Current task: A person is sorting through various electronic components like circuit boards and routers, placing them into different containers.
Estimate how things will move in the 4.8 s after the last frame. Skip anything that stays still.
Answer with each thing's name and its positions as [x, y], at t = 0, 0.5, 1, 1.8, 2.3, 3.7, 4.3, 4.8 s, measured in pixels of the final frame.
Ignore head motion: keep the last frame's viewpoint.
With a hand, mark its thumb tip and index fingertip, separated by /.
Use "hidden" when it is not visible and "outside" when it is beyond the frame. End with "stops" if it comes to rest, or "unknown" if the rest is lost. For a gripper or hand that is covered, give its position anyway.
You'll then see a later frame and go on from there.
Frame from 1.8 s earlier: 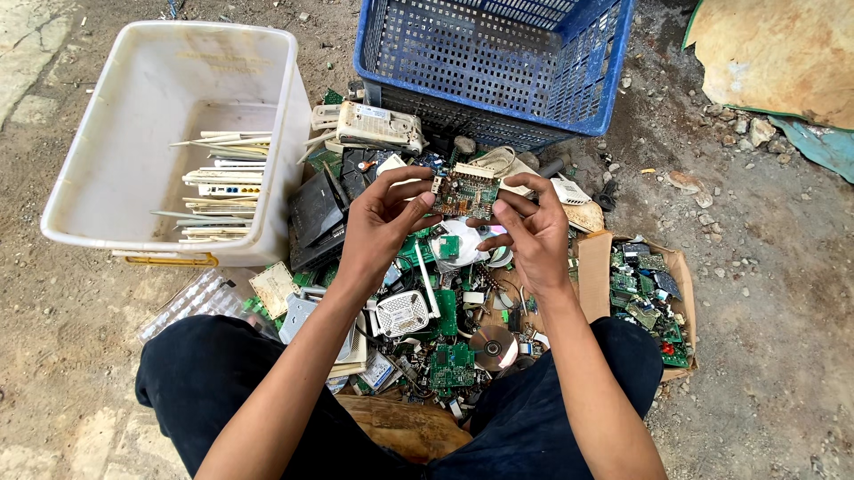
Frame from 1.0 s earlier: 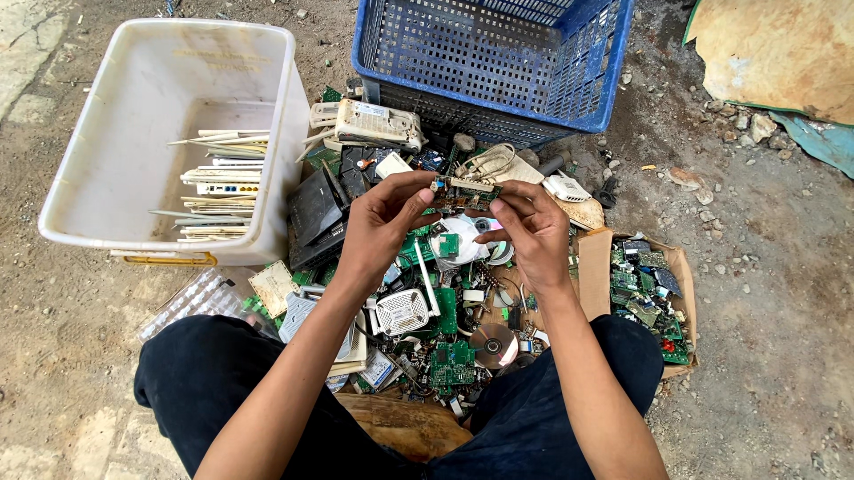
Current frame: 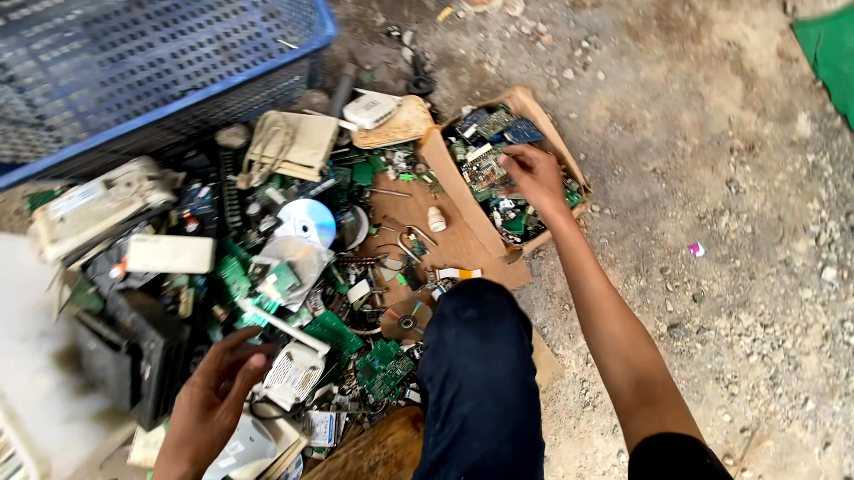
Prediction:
small circuit board with white connector: [486, 168] [499, 157] [499, 151] [499, 151] hidden hidden hidden hidden
white router with two antennas: [371, 109] [371, 109] [371, 109] [378, 129] [369, 166] [175, 344] [184, 325] [163, 333]
left hand: [260, 363]/[257, 331] [326, 365]/[326, 354] [316, 373]/[316, 356] [304, 389]/[304, 366] [270, 416]/[267, 378] [64, 392]/[105, 345] [77, 369]/[111, 333] [53, 377]/[83, 335]
right hand: [496, 160]/[497, 151] [509, 154]/[511, 151] [387, 146]/[400, 128] [375, 159]/[356, 122] [372, 167]/[363, 143] [203, 312]/[186, 286] [220, 290]/[208, 264] [199, 319]/[188, 235]

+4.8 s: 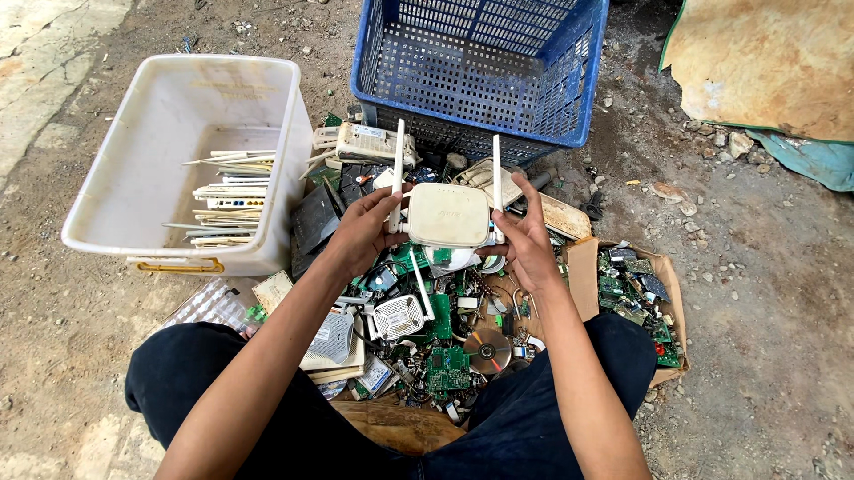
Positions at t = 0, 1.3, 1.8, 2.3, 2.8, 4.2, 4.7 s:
white router with two antennas: [447, 215] [461, 197] [456, 203] [447, 214] [395, 171] [158, 216] [187, 239]
left hand: [400, 193]/[412, 188] [420, 201]/[422, 173] [410, 204]/[405, 188] [408, 206]/[411, 205] [357, 164]/[366, 173] [279, 141]/[284, 140] unknown
right hand: [495, 215]/[510, 179] [500, 213]/[505, 201] [498, 214]/[505, 228] [486, 210]/[485, 224] [496, 198]/[501, 164] [177, 210]/[166, 203] [215, 225]/[216, 226]

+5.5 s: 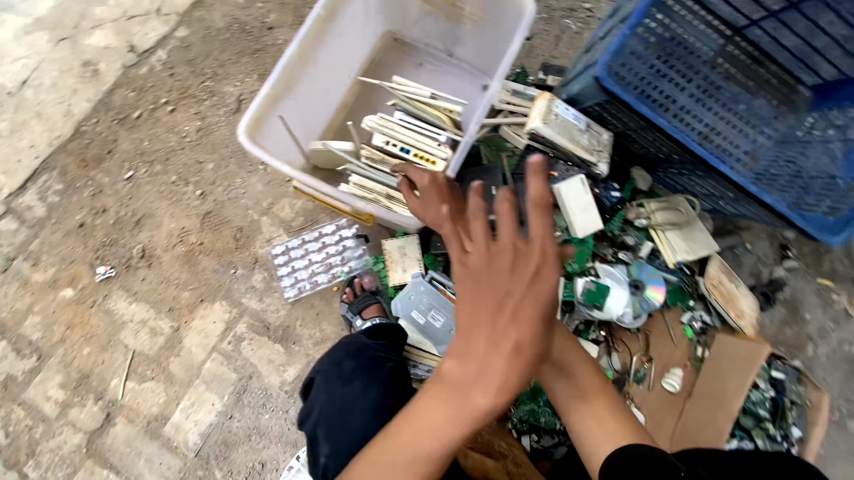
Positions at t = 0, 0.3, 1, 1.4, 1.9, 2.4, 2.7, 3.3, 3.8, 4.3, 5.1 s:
small stained beige box router: [403, 259] [403, 259] hidden hidden hidden [609, 263] [640, 273] [667, 302] [642, 286] [648, 290] [638, 270]
left hand: [573, 257]/[532, 158] [554, 235]/[529, 163] [505, 238]/[484, 188] [488, 235]/[457, 186] [496, 233]/[474, 184] [670, 299]/[633, 247] [683, 322]/[702, 272] [680, 332]/[739, 324] [675, 302]/[654, 244] [684, 290]/[676, 247] [658, 285]/[604, 261]
right hand: [403, 179]/[392, 168] [500, 267]/[494, 275] [398, 276]/[395, 267] [370, 283]/[368, 272] [431, 266]/[438, 235] [687, 308]/[693, 281] [723, 338]/[755, 312] [739, 364]/[808, 359] [739, 346]/[778, 301] [711, 351]/[749, 304] [663, 311]/[659, 282]

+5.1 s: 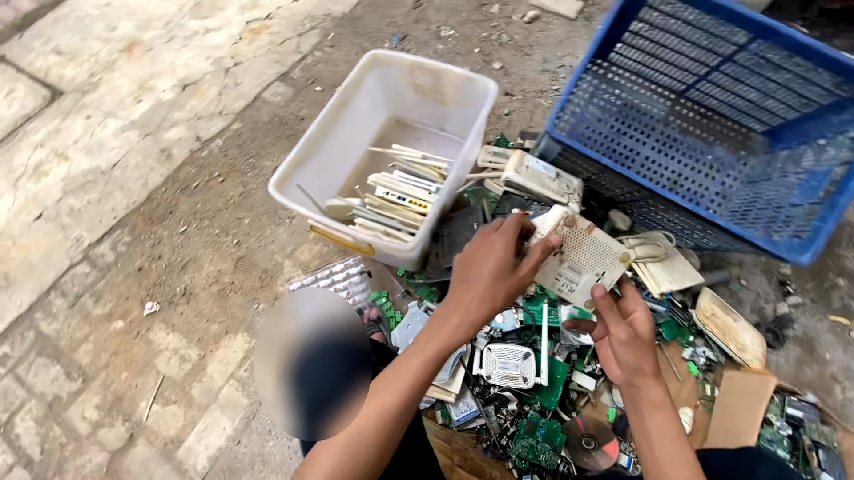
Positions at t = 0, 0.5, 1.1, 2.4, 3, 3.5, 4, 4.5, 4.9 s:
small stained beige box router: [578, 257] [400, 171] [349, 204] [356, 189] stops
white router with two antennas: [508, 365] [508, 365] [508, 365] [508, 365] [508, 365] [536, 366] [641, 310] [654, 312] [662, 309]
left hand: [559, 239]/[533, 237] [495, 201]/[503, 169] [430, 151]/[423, 144] [500, 211]/[457, 151] [519, 202]/[494, 146] [508, 216]/[486, 162] [586, 269]/[543, 235] [629, 290]/[615, 257] [630, 288]/[619, 259]
right hand: [600, 288]/[598, 268] [417, 173]/[414, 170] [358, 184]/[358, 189] [470, 326]/[473, 301] [525, 372]/[551, 378] [546, 357]/[564, 347] [679, 326]/[684, 315] [675, 337]/[681, 317] [687, 339]/[694, 317]

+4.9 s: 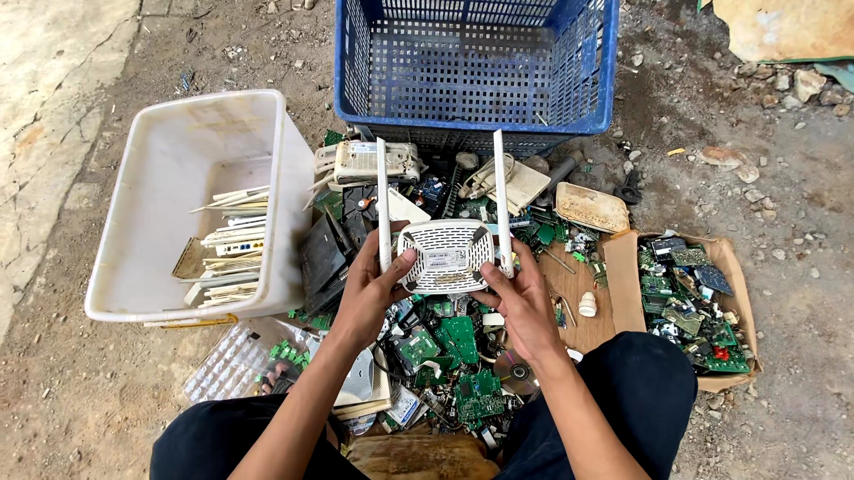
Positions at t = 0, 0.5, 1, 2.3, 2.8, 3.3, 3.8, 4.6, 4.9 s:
white router with two antennas: [444, 256] [429, 262] [419, 265] [430, 256] [429, 256] [434, 255] [432, 264] [150, 300] [80, 293]
left hand: [413, 250]/[405, 223] [395, 254]/[387, 225] [383, 261]/[373, 231] [390, 246]/[405, 261] [390, 242]/[401, 261] [392, 260]/[397, 238] [390, 274]/[388, 237] [99, 325]/[72, 279] [38, 350]/outside
right hand: [488, 267]/[495, 240] [478, 270]/[487, 227] [484, 278]/[474, 239] [485, 260]/[460, 258] [475, 263]/[456, 263] [487, 263]/[471, 253] [471, 295]/[467, 234] [317, 245]/[271, 136] [144, 295]/[94, 222]

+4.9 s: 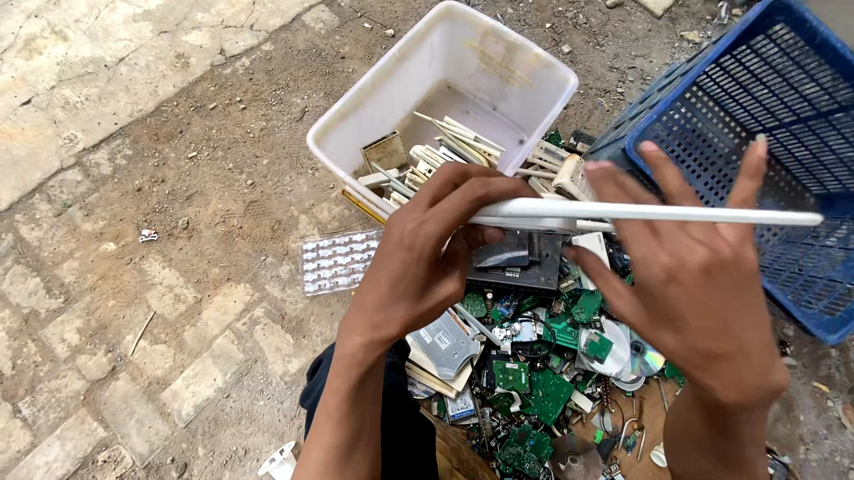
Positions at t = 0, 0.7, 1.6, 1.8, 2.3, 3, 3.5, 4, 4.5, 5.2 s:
white router with two antennas: [540, 221] [471, 110] [467, 127] [482, 137] stops
beige router with folded antennas: [685, 306] [685, 306] [685, 306] [685, 306] [685, 306] [671, 306] [698, 320] [700, 299] [728, 327] [721, 353]
left hand: [468, 237]/[528, 192] [544, 298]/[543, 283] [543, 299]/[535, 283] [541, 333]/[534, 279] [540, 307]/[537, 273] [542, 310]/[542, 271] [553, 314]/[550, 276] [608, 278]/[639, 244] [669, 311]/[715, 291] [712, 343]/[704, 296]
right hand: [561, 253]/[585, 166] [496, 116]/[488, 106] [490, 141]/[475, 126] [514, 195]/[506, 184] [599, 311]/[598, 302] [666, 321]/[663, 330] [700, 331]/[699, 344] [746, 346]/[719, 342] [823, 388]/[749, 366] [796, 425]/[822, 389]

